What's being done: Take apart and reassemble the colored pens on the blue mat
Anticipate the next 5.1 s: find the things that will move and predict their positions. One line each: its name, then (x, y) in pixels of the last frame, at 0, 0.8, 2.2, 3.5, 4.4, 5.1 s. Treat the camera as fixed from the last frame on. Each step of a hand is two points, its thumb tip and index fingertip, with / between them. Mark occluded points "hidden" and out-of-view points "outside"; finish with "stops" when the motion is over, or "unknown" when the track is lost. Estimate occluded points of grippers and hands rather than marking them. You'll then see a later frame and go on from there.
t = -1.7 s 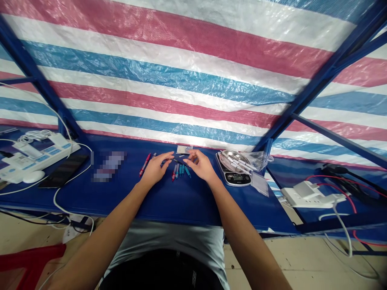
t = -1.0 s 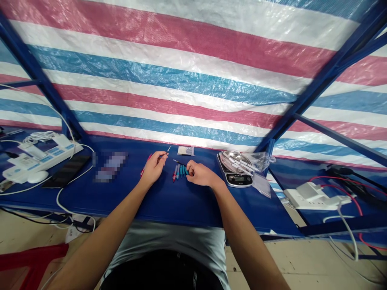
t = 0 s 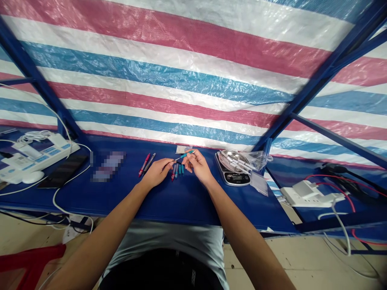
teal pen with blue barrel: (180, 158) (178, 162) (166, 158) hidden hidden (164, 158)
teal pen with red-ended barrel: (174, 172) (174, 172) (174, 172) (167, 160) (161, 158) (152, 160)
teal pen grip: (184, 155) (181, 163) hidden hidden hidden hidden
left hand: (173, 163)/(177, 163) (173, 167)/(177, 156) (167, 162)/(167, 154) (169, 160)/(172, 157) (165, 154)/(164, 149) (153, 150)/(154, 148)
right hand: (188, 154)/(187, 153) (180, 164)/(178, 162) (188, 160)/(187, 160) (194, 165)/(189, 163) (180, 173)/(179, 159) (192, 160)/(189, 160)

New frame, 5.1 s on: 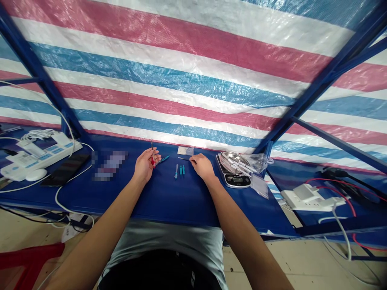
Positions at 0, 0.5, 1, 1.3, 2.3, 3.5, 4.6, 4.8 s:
teal pen with red-ended barrel: (153, 160) (158, 159) (163, 157) (165, 157) (171, 163) (176, 166) stops
teal pen grip: (184, 171) (184, 171) (184, 171) (184, 171) (185, 158) (180, 166) stops
left hand: (154, 150)/(156, 149) (162, 153)/(163, 152) (167, 155)/(168, 156) (168, 157)/(170, 157) (174, 164)/(175, 165) (173, 168)/(177, 160) stops
right hand: (193, 161)/(189, 161) (195, 165)/(192, 160) (179, 180)/(178, 163) (177, 180)/(176, 165) (192, 152)/(184, 154) (182, 163)/(183, 164) stops

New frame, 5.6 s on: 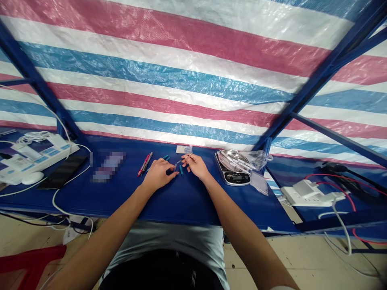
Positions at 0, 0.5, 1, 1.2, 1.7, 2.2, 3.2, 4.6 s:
teal pen with blue barrel: (175, 168) (176, 168) (167, 160) (167, 158) (174, 162) (180, 163) (175, 164) (162, 158)
teal pen grip: (181, 169) (181, 169) (181, 170) (182, 162) (183, 159) (184, 162) (179, 164) hidden
left hand: (177, 173)/(176, 170) (176, 170)/(178, 168) (170, 161)/(173, 155) (169, 160)/(173, 153) (172, 165)/(176, 164) (173, 168)/(180, 162) (173, 166)/(175, 162) (148, 158)/(148, 152)
right hand: (184, 155)/(182, 159) (185, 155)/(180, 159) (178, 175)/(178, 167) (183, 165)/(181, 162) (185, 161)/(183, 157) (183, 166)/(181, 162) (181, 162)/(183, 167) (184, 162)/(185, 164)

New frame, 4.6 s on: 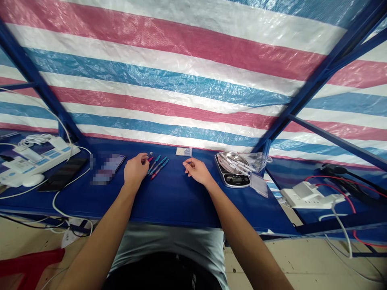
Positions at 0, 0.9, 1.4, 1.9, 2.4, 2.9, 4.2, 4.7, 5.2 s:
gray pen: (149, 157) (170, 164) (173, 169) (177, 167) (174, 169) (165, 167) (178, 177) stops
teal pen with red-ended barrel: (160, 168) (160, 168) (160, 168) (160, 168) (160, 168) (160, 168) (160, 168) (163, 161) (164, 164)
thin pen refill: hidden hidden hidden hidden hidden (186, 162) (177, 168) (174, 166) hidden
left hand: (147, 160)/(148, 154) (168, 161)/(167, 160) (177, 172)/(175, 170) (173, 171)/(176, 169) (174, 172)/(177, 170) (171, 166)/(172, 165) (175, 176)/(178, 176) (163, 165)/(164, 161) (163, 167)/(162, 166)
right hand: (184, 163)/(185, 165) (178, 167)/(178, 169) (179, 164)/(180, 168) (178, 171)/(179, 166) (179, 166)/(180, 170) (193, 157)/(194, 157) (182, 177)/(187, 176) (183, 170)/(181, 170) (180, 169)/(180, 164)

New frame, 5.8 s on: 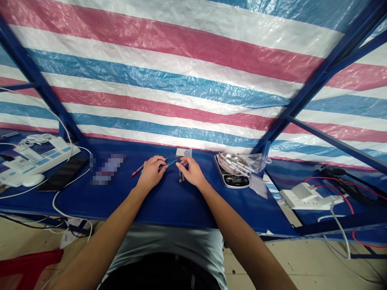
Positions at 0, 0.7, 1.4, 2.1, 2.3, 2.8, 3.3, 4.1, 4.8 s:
teal pen with red-ended barrel: (171, 164) (176, 167) (166, 167) (172, 178) stops
left hand: (167, 166)/(167, 166) (173, 170)/(173, 169) (169, 166)/(168, 167) (176, 170)/(174, 165) (169, 165)/(169, 161) (167, 166)/(167, 165) (172, 168)/(172, 167) (171, 166)/(172, 166) (169, 167)/(168, 168)
right hand: (178, 164)/(180, 161) (179, 170)/(180, 161) (191, 157)/(193, 158) (190, 168)/(189, 164) (185, 171)/(183, 168) (184, 161)/(184, 160) (183, 166)/(184, 163) (187, 163)/(187, 163) (196, 159)/(196, 158)

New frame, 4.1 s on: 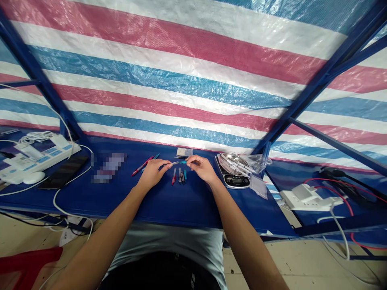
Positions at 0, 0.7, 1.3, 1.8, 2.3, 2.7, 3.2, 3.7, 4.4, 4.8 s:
teal pen with blue barrel: (155, 158) (155, 158) (155, 158) (155, 158) (160, 161) (180, 168) (176, 166) (176, 166) (170, 166) (169, 168)
teal pen with blue barrel: (174, 164) (170, 166) (169, 168) (171, 174) stops
left hand: (172, 166)/(173, 165) (170, 167)/(169, 167) (170, 169)/(169, 169) (165, 163)/(166, 162) (157, 162)/(156, 162) (176, 171)/(175, 169) (173, 168)/(174, 166) (173, 167)/(174, 166) (169, 166)/(168, 166) (170, 167)/(169, 169)
right hand: (188, 163)/(188, 163) (197, 159)/(197, 157) (202, 159)/(201, 159) (189, 173)/(187, 166) (187, 164)/(187, 161) (183, 162)/(184, 169) (185, 163)/(185, 169) (186, 167)/(188, 164) (197, 159)/(198, 158) (199, 157)/(199, 156)

